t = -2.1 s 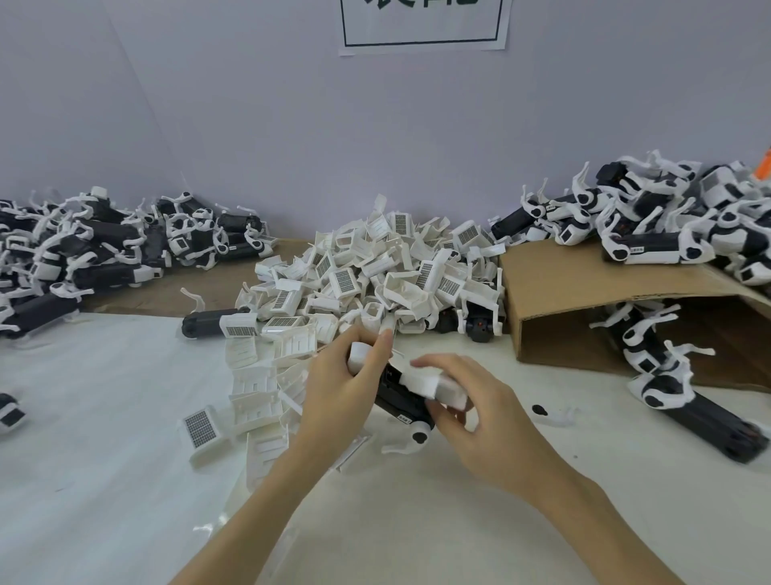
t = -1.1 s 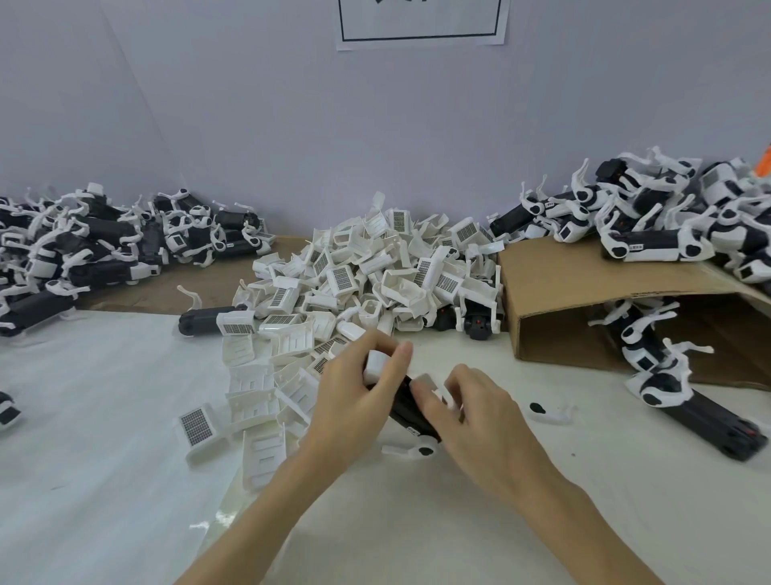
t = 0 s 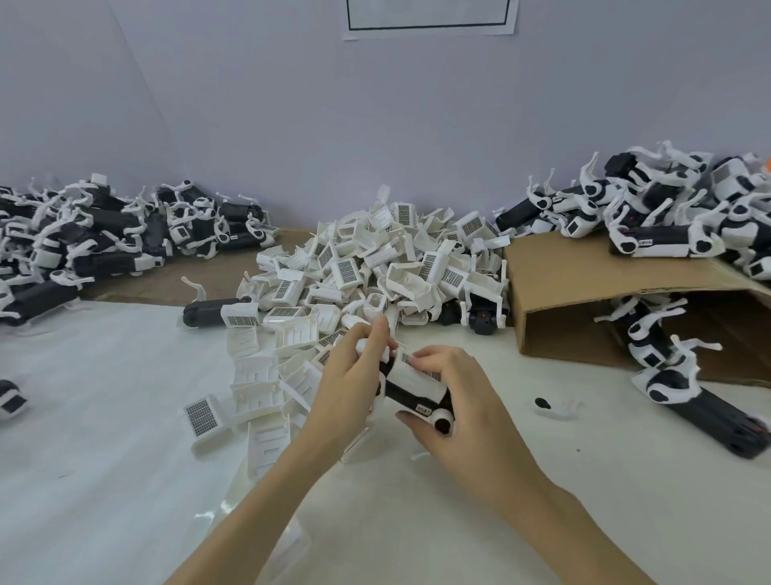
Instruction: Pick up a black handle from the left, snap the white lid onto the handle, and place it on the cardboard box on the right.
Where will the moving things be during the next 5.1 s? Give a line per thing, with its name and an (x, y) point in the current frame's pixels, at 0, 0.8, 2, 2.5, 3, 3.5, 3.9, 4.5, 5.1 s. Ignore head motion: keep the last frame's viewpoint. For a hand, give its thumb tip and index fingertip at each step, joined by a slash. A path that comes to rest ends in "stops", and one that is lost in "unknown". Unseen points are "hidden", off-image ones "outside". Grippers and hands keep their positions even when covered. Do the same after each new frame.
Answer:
black handle with white legs: (410, 391) (417, 381) (419, 386) (433, 369) (427, 358) (435, 370) (432, 359) (436, 358) (421, 349)
white lid with grid panel: (417, 376) (422, 365) (426, 375) (438, 372) (434, 369) (446, 382) (440, 373) (453, 355) (437, 348)
left hand: (383, 313)/(398, 347) (416, 392)/(411, 352) (418, 398)/(411, 364) (433, 409)/(430, 334) (419, 370)/(409, 340) (438, 385)/(432, 344) (431, 360)/(417, 329) (447, 375)/(409, 346) (428, 344)/(391, 335)
right hand: (400, 416)/(410, 365) (419, 404)/(429, 361) (415, 400)/(426, 372) (441, 377)/(435, 363) (439, 377)/(441, 357) (424, 401)/(438, 368) (418, 399)/(429, 350) (439, 380)/(448, 335) (423, 387)/(429, 338)

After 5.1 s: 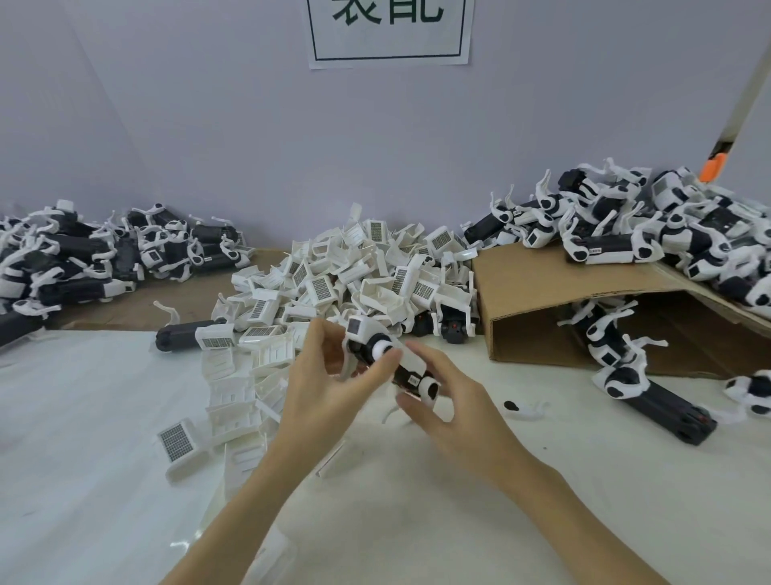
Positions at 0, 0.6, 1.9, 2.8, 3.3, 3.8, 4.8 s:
black handle with white legs: (392, 361) (546, 177) hidden hidden hidden hidden hidden
black handle with white legs: hidden hidden (25, 392) (386, 356) (412, 357) stops
left hand: (396, 355)/(362, 348) (304, 303)/(330, 313) (15, 370)/(6, 366) (390, 369)/(383, 321) (390, 358)/(357, 305) (375, 364)/(350, 303) (351, 332)/(375, 329)
right hand: (396, 397)/(400, 350) (581, 213)/(486, 248) (309, 305)/(282, 313) (420, 333)/(393, 344) (436, 345)/(423, 341) (423, 353)/(411, 340) (428, 364)/(415, 344)

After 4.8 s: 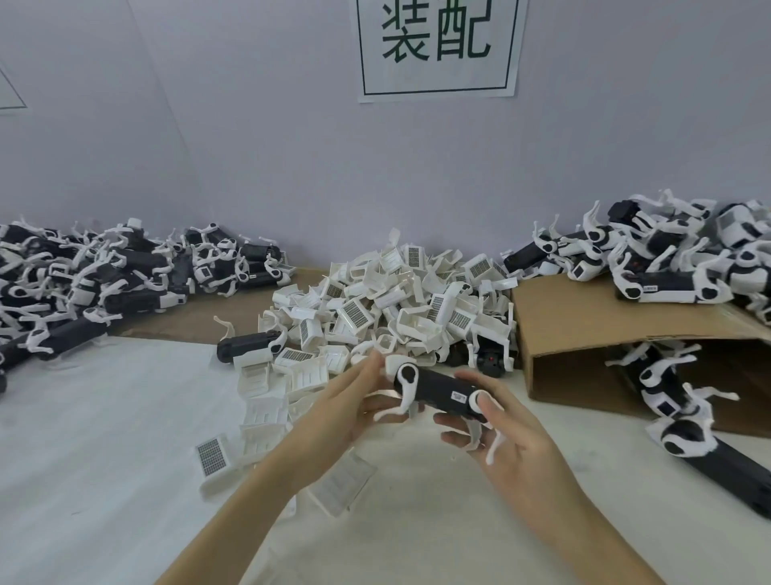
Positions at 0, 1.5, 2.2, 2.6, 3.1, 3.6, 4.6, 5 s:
black handle with white legs: (440, 391) (419, 390) (387, 377) (328, 350) (345, 359) (357, 365) (388, 384) (417, 428)
white lid with grid panel: (342, 484) (342, 484) (342, 484) (338, 489) (427, 459) (422, 450) (481, 394) (440, 409)
white lid with grid panel: hidden hidden hidden hidden (377, 455) (388, 470) (408, 462) (408, 462)
left hand: (385, 362)/(409, 360) (386, 341)/(397, 346) (389, 350)/(366, 349) (327, 317)/(311, 329) (344, 326)/(325, 337) (353, 332)/(335, 343) (360, 333)/(371, 357) (391, 368)/(404, 383)
right hand: (463, 401)/(450, 378) (430, 430)/(429, 394) (422, 418)/(433, 373) (359, 501)/(336, 447) (440, 432)/(437, 401) (434, 438)/(432, 411) (489, 384)/(463, 391) (435, 418)/(429, 390)

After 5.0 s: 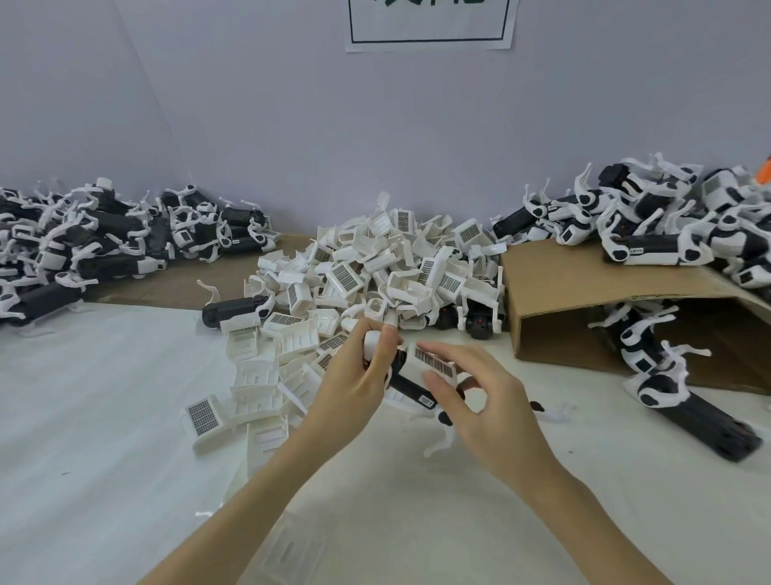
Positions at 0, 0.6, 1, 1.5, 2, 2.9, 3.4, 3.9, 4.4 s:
black handle with white legs: (410, 384) (428, 376) (431, 380) (439, 369) (430, 372) (431, 367) (430, 362) (444, 378) (408, 369)
white lid with grid panel: (431, 367) (428, 358) (432, 361) (441, 377) (430, 383) (441, 379) (446, 365) (432, 362) (418, 360)
left hand: (385, 324)/(397, 342) (428, 391)/(434, 347) (429, 387)/(424, 351) (442, 409)/(429, 329) (431, 391)/(427, 341) (431, 376)/(423, 335) (431, 384)/(401, 341) (433, 340)/(412, 359) (396, 331)/(399, 335)
right hand: (428, 374)/(421, 347) (430, 396)/(447, 354) (431, 392)/(446, 355) (437, 390)/(439, 360) (427, 395)/(433, 363) (426, 399)/(430, 377) (434, 394)/(429, 351) (436, 401)/(430, 375) (430, 385)/(421, 372)

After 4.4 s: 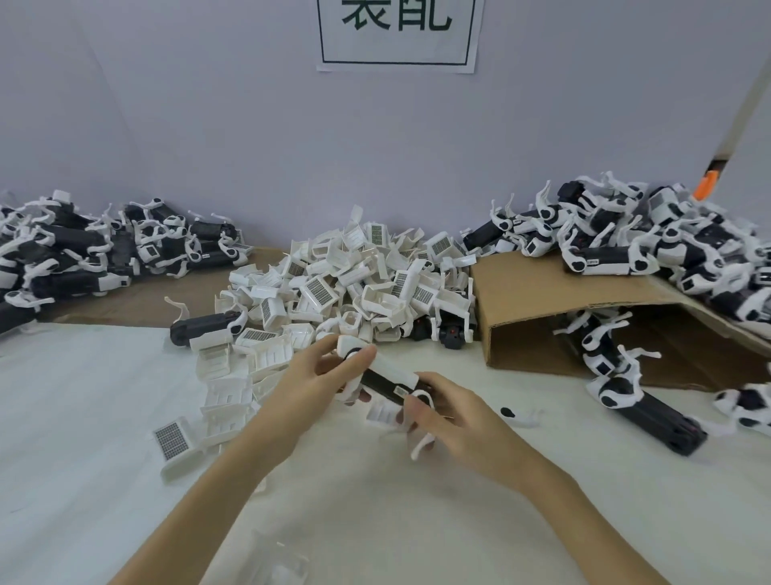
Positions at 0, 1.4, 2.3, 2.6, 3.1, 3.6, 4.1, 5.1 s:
black handle with white legs: (10, 316) outside (212, 283) (447, 326) (460, 329) (450, 331) (468, 378) (474, 359)
left hand: (370, 344)/(374, 348) (6, 343)/outside (255, 312)/(258, 288) (414, 363)/(422, 336) (410, 363)/(410, 319) (401, 359)/(402, 323) (426, 421)/(456, 356) (403, 344)/(400, 355)
right hand: (405, 396)/(397, 383) (274, 327)/(253, 329) (422, 346)/(402, 351) (493, 325)/(450, 350) (456, 359)/(439, 376) (442, 372)/(434, 356) (472, 348)/(427, 379) (433, 382)/(428, 373)

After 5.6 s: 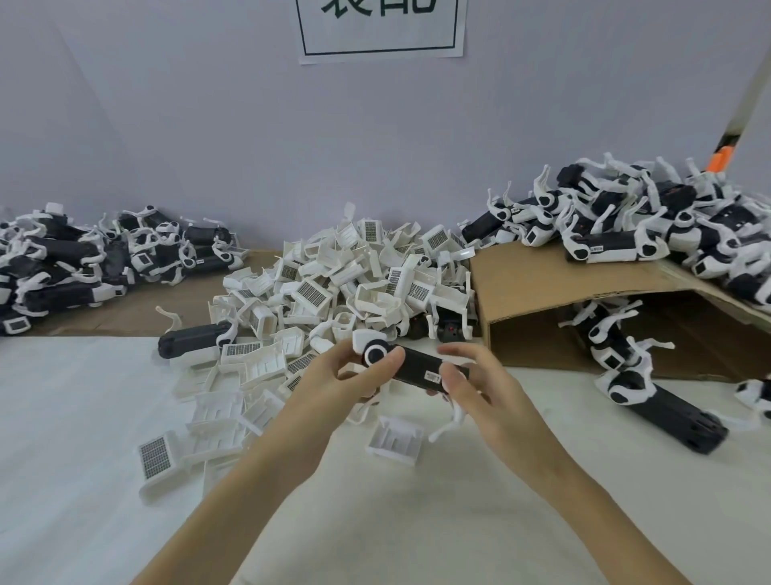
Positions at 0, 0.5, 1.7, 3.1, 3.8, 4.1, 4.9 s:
black handle with white legs: (413, 367) (416, 374) (414, 393) (404, 369) (384, 377) (336, 363) (361, 386)
white lid with grid panel: (395, 440) (395, 440) (395, 440) (395, 440) (395, 440) (395, 440) (450, 379)
left hand: (400, 353)/(397, 353) (404, 399)/(398, 332) (381, 368)/(395, 334) (378, 348)/(378, 334) (371, 346)/(357, 319) (303, 303)/(293, 309) (320, 322)/(333, 335)
right hand: (441, 361)/(437, 348) (419, 415)/(431, 341) (401, 421)/(416, 356) (432, 381)/(432, 349) (395, 422)/(422, 347) (421, 416)/(395, 378) (472, 368)/(455, 366)

